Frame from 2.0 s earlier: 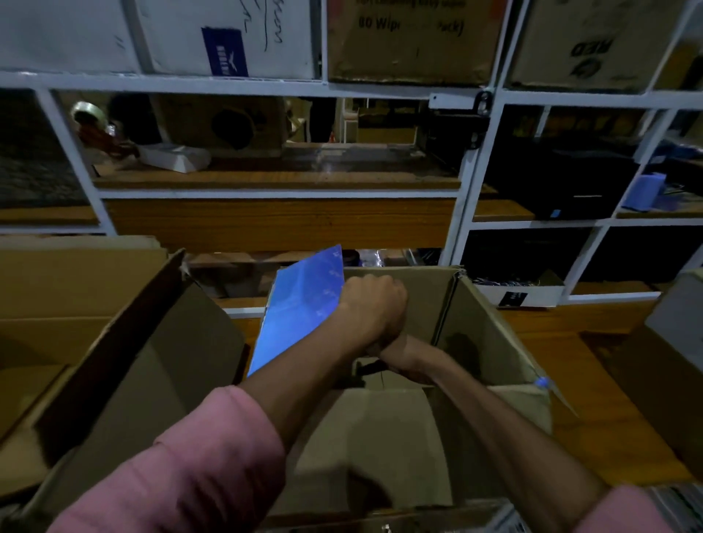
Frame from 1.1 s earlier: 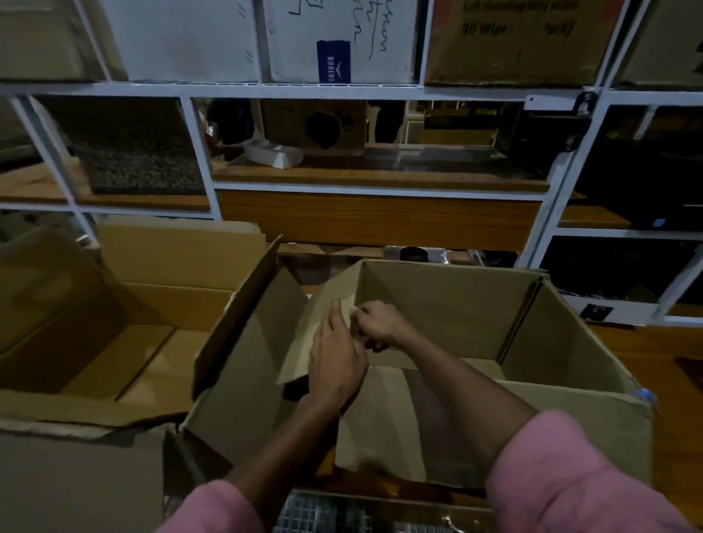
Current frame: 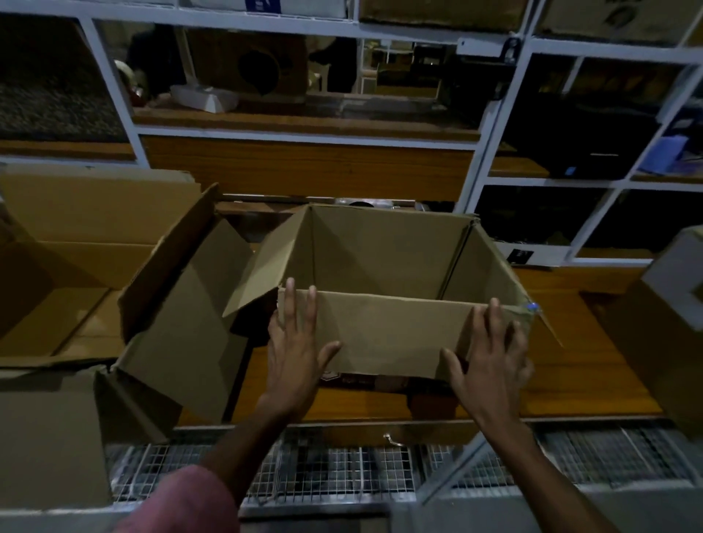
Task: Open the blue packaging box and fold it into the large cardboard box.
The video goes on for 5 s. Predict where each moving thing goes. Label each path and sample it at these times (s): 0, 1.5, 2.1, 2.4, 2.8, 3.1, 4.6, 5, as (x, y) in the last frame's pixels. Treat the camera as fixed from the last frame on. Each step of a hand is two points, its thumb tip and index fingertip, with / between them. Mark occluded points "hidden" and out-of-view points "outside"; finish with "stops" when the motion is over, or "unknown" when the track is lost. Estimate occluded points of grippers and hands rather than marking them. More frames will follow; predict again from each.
blue printed cardboard box: (395, 299) (414, 254) (297, 112) (3, 35) outside outside outside outside
left hand: (343, 342)/(308, 287) (336, 295)/(326, 198) (164, 173)/outside outside outside outside outside outside
right hand: (445, 354)/(481, 310) (496, 291)/(556, 208) (449, 166)/outside (290, 113)/outside outside outside outside/(29, 236) outside/(51, 248)

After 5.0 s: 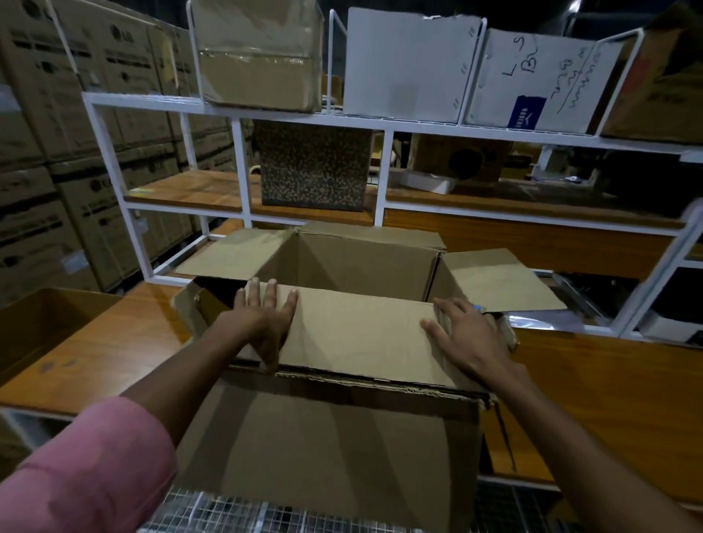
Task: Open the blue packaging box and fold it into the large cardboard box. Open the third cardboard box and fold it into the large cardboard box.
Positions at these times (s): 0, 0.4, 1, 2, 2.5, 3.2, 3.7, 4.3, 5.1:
blue printed cardboard box: (360, 302) (359, 315) (514, 277) stops
left hand: (270, 365)/(291, 284) (294, 377)/(286, 310) (543, 372)/(533, 320) outside outside outside outside outside outside
right hand: (426, 316)/(436, 298) (421, 331)/(428, 322) (552, 343)/(559, 317) outside outside outside outside outside outside

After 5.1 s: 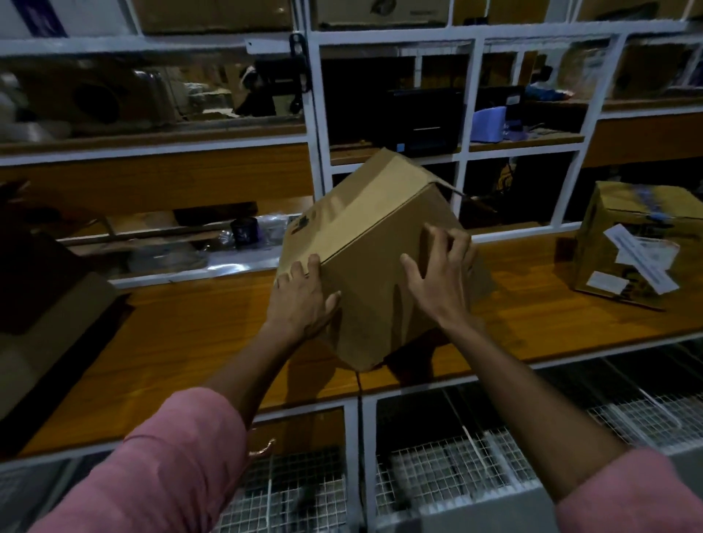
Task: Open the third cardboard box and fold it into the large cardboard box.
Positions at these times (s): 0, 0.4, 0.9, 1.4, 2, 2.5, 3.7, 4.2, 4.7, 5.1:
plain brown cardboard box with white labels: (379, 258) (357, 255) (302, 265) (246, 279) (133, 263) (120, 265) (117, 280) (167, 285) (179, 283) (143, 263)
left hand: (339, 291)/(314, 258) (303, 294)/(273, 282) (266, 283)/(220, 265) (230, 246)/(196, 225) (128, 228)/(131, 222) (96, 232)/(110, 230) (115, 227)/(123, 210) (154, 216)/(151, 199) (167, 217)/(158, 195) (147, 224)/(171, 207)
right hand: (404, 257)/(429, 230) (354, 271)/(365, 240) (325, 267)/(330, 245) (282, 250)/(299, 221) (126, 241)/(116, 239) (92, 227)/(140, 239) (148, 223)/(163, 170) (200, 222)/(204, 204) (218, 222)/(216, 209) (143, 240)/(145, 237)

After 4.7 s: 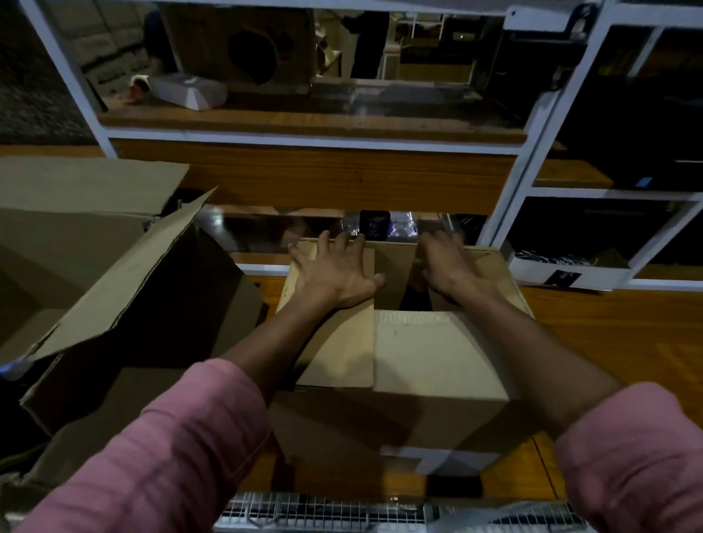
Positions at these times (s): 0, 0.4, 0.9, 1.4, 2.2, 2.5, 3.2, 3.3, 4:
plain brown cardboard box with white labels: (398, 363) (408, 374) (402, 405) (427, 390) (435, 417) (434, 427) (420, 406) (419, 403) (429, 393)
left hand: (383, 271)/(362, 229) (399, 311)/(421, 285) (328, 269)/(342, 257) (317, 313)/(312, 296) (332, 246)/(336, 279) (366, 346)/(380, 360) (394, 389)/(381, 387) (393, 391)/(386, 378) (391, 386)/(374, 391)
right hand: (425, 271)/(420, 251) (387, 327)/(385, 318) (405, 326)/(415, 335) (419, 319)/(430, 315) (479, 226)/(483, 268) (446, 355)/(437, 343) (402, 344)/(419, 360) (383, 355)/(403, 380) (549, 353)/(578, 326)

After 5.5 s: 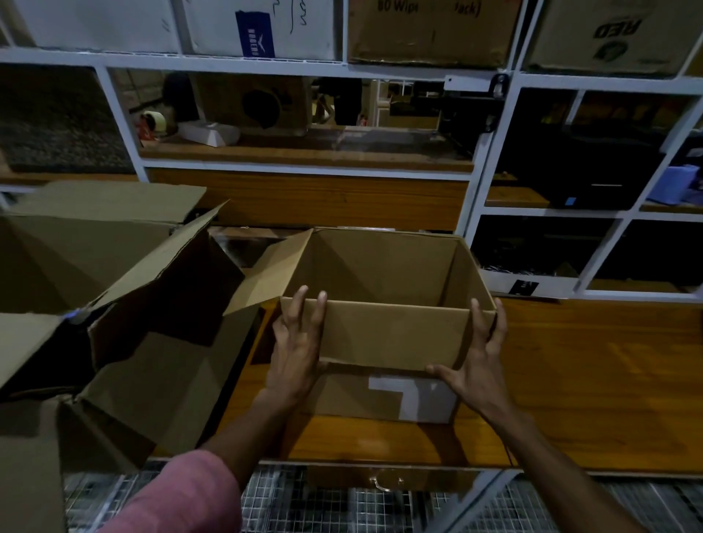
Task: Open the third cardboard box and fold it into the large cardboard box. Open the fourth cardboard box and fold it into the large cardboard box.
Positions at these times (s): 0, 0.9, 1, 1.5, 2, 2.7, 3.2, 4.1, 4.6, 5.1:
plain brown cardboard box with white labels: (382, 324) (411, 193) (405, 164) (146, 111) outside outside outside outside outside hidden
left hand: (340, 367)/(322, 292) (340, 218)/(331, 108) (325, 190)/(313, 59) unknown
right hand: (424, 368)/(472, 297) (482, 231)/(557, 112) (480, 206)/(559, 69) unknown

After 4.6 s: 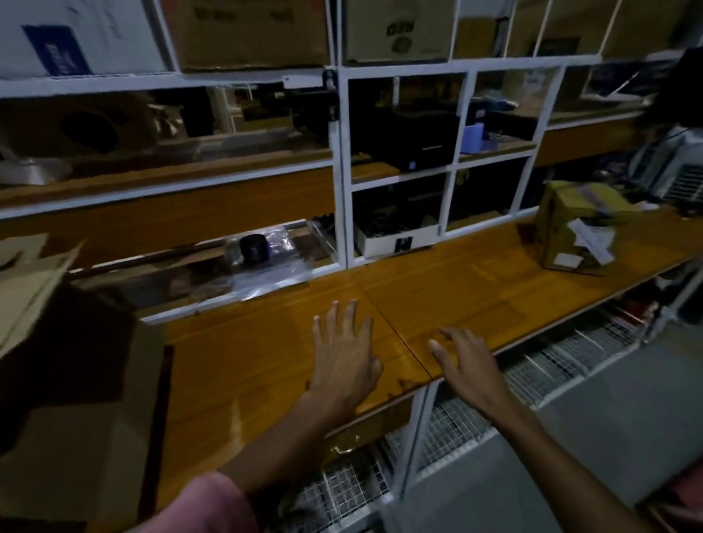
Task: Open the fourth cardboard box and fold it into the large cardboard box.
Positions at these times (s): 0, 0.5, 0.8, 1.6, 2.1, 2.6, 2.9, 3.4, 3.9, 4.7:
small yellowish cardboard box with blue tape: (580, 227) (580, 227) (580, 227) (580, 227) (580, 227) (581, 222) (568, 220) (520, 226) (503, 235) (484, 240)
left hand: (380, 355)/(369, 311) (411, 312)/(400, 280) (419, 290)/(407, 264) (515, 273)/(496, 251) (586, 249)/(567, 223) (603, 234)/(596, 203) (594, 238)/(585, 211) (536, 253)/(518, 230) (543, 243)/(529, 223) (497, 262)/(492, 276)
right hand: (432, 340)/(437, 333) (454, 302)/(457, 300) (450, 273)/(453, 272) (529, 259)/(528, 249) (587, 239)/(597, 227) (601, 227)/(619, 204) (586, 228)/(594, 209) (534, 245)/(530, 227) (542, 228)/(540, 225) (528, 242)/(521, 242)

